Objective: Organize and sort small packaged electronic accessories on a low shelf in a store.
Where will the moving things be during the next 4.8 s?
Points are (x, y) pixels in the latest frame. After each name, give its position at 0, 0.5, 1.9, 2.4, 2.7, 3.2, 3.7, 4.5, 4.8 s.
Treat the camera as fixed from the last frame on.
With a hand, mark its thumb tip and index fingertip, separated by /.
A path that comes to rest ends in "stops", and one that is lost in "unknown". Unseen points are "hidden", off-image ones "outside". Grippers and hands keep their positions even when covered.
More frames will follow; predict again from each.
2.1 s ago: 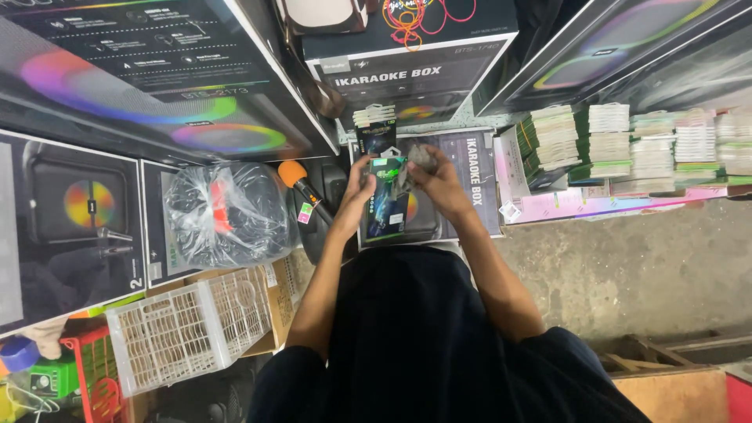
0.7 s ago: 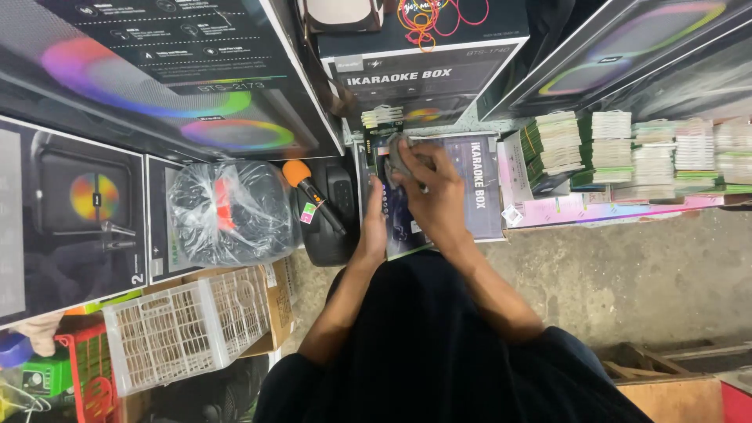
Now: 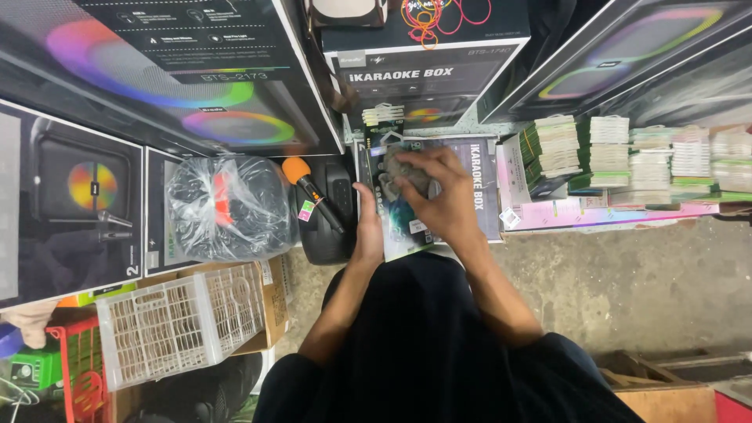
grey wiping cloth: (405, 172) (425, 180) (406, 209) (431, 221) (406, 187) (417, 145) (400, 176) (484, 197) (539, 182)
black and green screen protector pack: (402, 206) (402, 204) (350, 165) (386, 171) (388, 180) (401, 194) (396, 190) (480, 158) (516, 152)
left hand: (356, 186)/(403, 179) (359, 185)/(404, 177) (308, 162)/(358, 132) (375, 153)/(356, 126) (381, 161)/(358, 131) (383, 171)/(399, 151) (368, 169)/(380, 147) (477, 155)/(461, 123) (489, 132)/(513, 123)
right hand: (397, 186)/(398, 158) (421, 185)/(431, 162) (398, 215)/(394, 193) (423, 185)/(411, 170) (400, 198)/(400, 170) (405, 156)/(410, 130) (394, 181)/(403, 159) (482, 182)/(488, 168) (525, 186)/(532, 168)

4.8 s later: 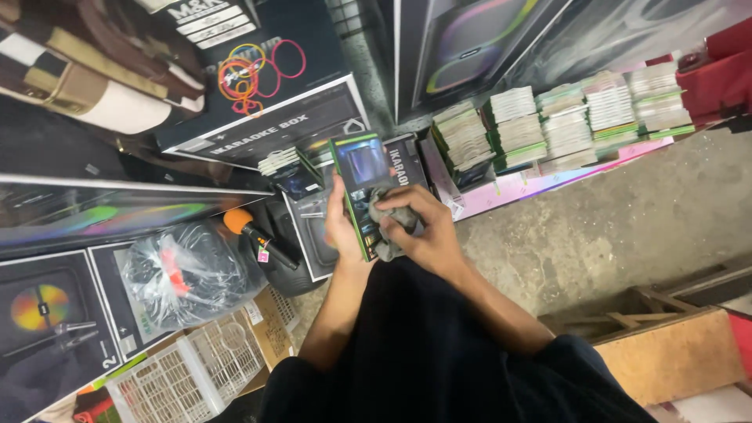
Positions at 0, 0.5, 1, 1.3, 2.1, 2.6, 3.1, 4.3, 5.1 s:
grey wiping cloth: (394, 220) (470, 199) hidden hidden hidden hidden (455, 195) (332, 205) (379, 162)
black and green screen protector pack: (365, 194) (413, 159) (476, 168) (488, 165) (484, 175) (479, 172) stops
black and green screen protector pack: (294, 177) (294, 177) (294, 177) (294, 177) (294, 177) (294, 177) (294, 177) (316, 211) (340, 207)
left hand: (337, 177)/(369, 155) (446, 166)/(367, 138) (466, 172)/(458, 165) (477, 175)/(475, 163) (469, 192)/(459, 176) (468, 199)/(442, 173) (427, 200)/(409, 182) (294, 213)/(281, 203) (315, 201)/(323, 189)
right hand: (383, 226)/(380, 209) (448, 199)/(450, 185) (498, 178)/(502, 166) (498, 180)/(502, 170) (494, 182)/(506, 160) (485, 188)/(500, 151) (443, 198)/(446, 188) (327, 219)/(321, 176) (371, 158)/(380, 142)

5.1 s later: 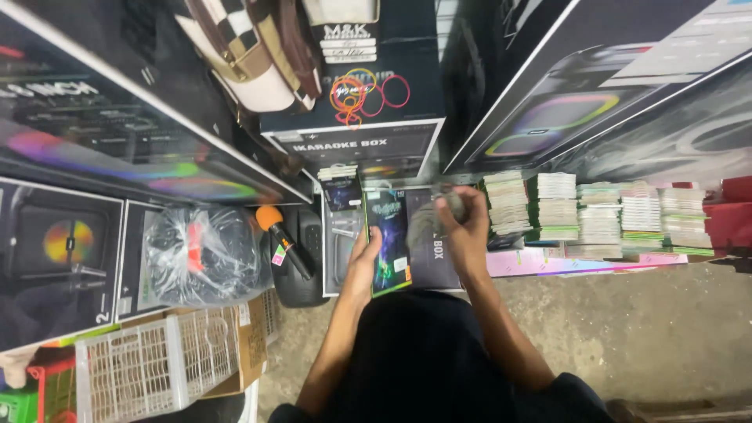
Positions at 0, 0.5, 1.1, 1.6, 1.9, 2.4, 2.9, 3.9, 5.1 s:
grey wiping cloth: (444, 209) (447, 212) (452, 190) (474, 211) (503, 212) (461, 239) (472, 231) (474, 246) (449, 259)
black and green screen protector pack: (388, 240) (412, 253) (426, 247) (444, 249) (447, 244) (441, 234) (419, 225) (418, 242) (417, 248)
left hand: (376, 228)/(381, 219) (382, 232)/(422, 228) (406, 225)/(421, 242) (415, 228)/(442, 229) (419, 230)/(452, 222) (405, 223)/(432, 209) (386, 217)/(426, 205) (386, 227)/(393, 201) (390, 233)/(419, 235)
right hand: (438, 204)/(449, 192) (443, 222)/(441, 196) (446, 203)/(457, 173) (460, 219)/(465, 196) (490, 215)/(501, 194) (450, 245)/(459, 220) (461, 236)/(471, 215) (471, 251)/(474, 218) (451, 258)/(444, 253)

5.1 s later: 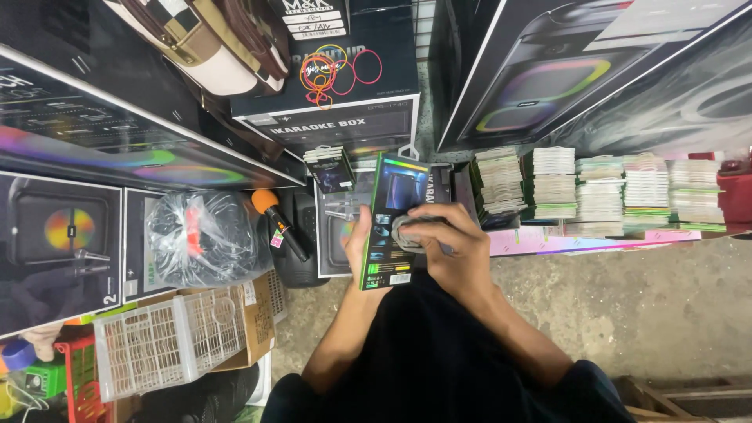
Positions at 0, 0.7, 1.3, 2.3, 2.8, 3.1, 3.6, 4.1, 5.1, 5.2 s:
grey wiping cloth: (411, 233) (462, 213) (480, 203) (480, 205) (503, 208) (520, 209) (543, 206) (565, 200) (547, 215) (549, 214)
black and green screen protector pack: (394, 223) (421, 206) (430, 215) (431, 219) (446, 216) (458, 215) (475, 223) (492, 224) (491, 213) (493, 216)
left hand: (359, 209)/(389, 210) (461, 243)/(403, 170) (419, 189)/(405, 178) (419, 192)/(409, 178) (441, 190)/(429, 180) (461, 187)/(448, 177) (479, 184)/(474, 175) (498, 185)/(493, 172) (498, 218)/(490, 203) (496, 217)/(493, 206)
right hand: (415, 232)/(405, 227) (472, 187)/(461, 170) (456, 201)/(463, 180) (457, 202)/(464, 183) (478, 203)/(487, 182) (495, 204)/(507, 181) (518, 202)/(527, 181) (540, 197)/(548, 178) (541, 214)/(552, 200) (539, 214)/(553, 201)

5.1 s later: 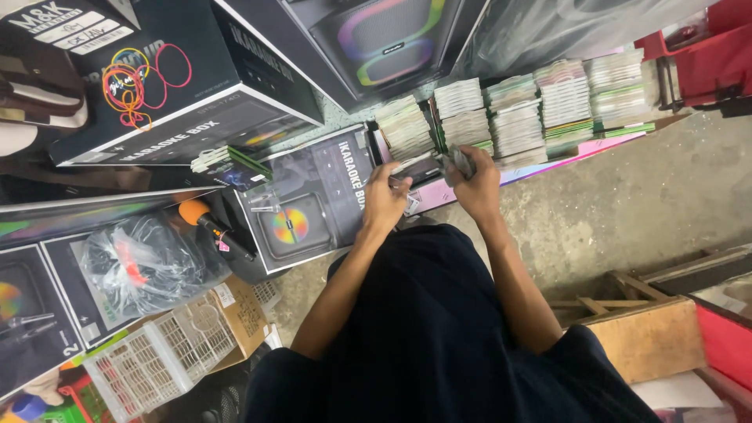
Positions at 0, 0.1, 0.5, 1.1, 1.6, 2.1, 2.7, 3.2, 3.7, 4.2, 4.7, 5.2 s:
grey wiping cloth: (458, 166) (459, 165) (455, 176) (448, 176) (446, 175) (441, 183) (424, 199) (420, 191) (420, 195) (419, 194) (332, 192) (294, 201)
black and green screen protector pack: (416, 169) (419, 172) (429, 177) (424, 176) stops
left hand: (410, 180)/(399, 166) (407, 180)/(402, 168) (416, 190)/(417, 172) (423, 193)/(403, 167) (416, 186)/(409, 170) (417, 192)/(411, 168) (408, 165)/(383, 114) (413, 193)/(411, 117) (404, 182)/(411, 118) (406, 202)/(380, 133) (311, 192)/(277, 172) (236, 218)/(184, 177)
right hand: (452, 166)/(460, 148) (449, 167)/(461, 149) (445, 179)/(458, 167) (436, 176)/(443, 168) (432, 176)/(441, 165) (432, 182)/(442, 156) (419, 200)/(430, 179) (421, 188)/(424, 188) (417, 193)/(416, 182) (413, 194)/(421, 195) (326, 200)/(322, 180) (285, 209)/(288, 190)

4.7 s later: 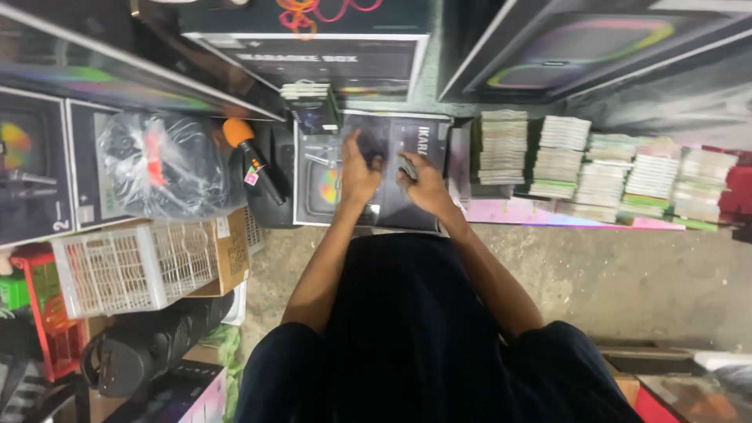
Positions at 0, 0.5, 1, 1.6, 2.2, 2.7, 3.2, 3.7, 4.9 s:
grey wiping cloth: (407, 168) (360, 164) (347, 160) (316, 142) (253, 158) (269, 152) (263, 182) (298, 188) (260, 153)
black and green screen protector pack: (315, 115) (315, 115) (321, 154) (297, 167) (301, 182) (283, 174) (271, 163) (264, 160) (275, 197)
left hand: (381, 160)/(359, 128) (299, 160)/(271, 98) (297, 155)/(282, 144) (249, 148)/(276, 132) (255, 158)/(277, 137) (238, 157)/(255, 131) (235, 156)/(232, 125) (214, 151)/(215, 120) (236, 178)/(263, 176)
right hand: (398, 173)/(401, 153) (349, 168)/(358, 150) (340, 172)/(350, 137) (305, 146)/(325, 139) (261, 166)/(242, 145) (272, 168)/(265, 143) (286, 198)/(256, 176) (310, 202)/(288, 180) (289, 177)/(256, 146)

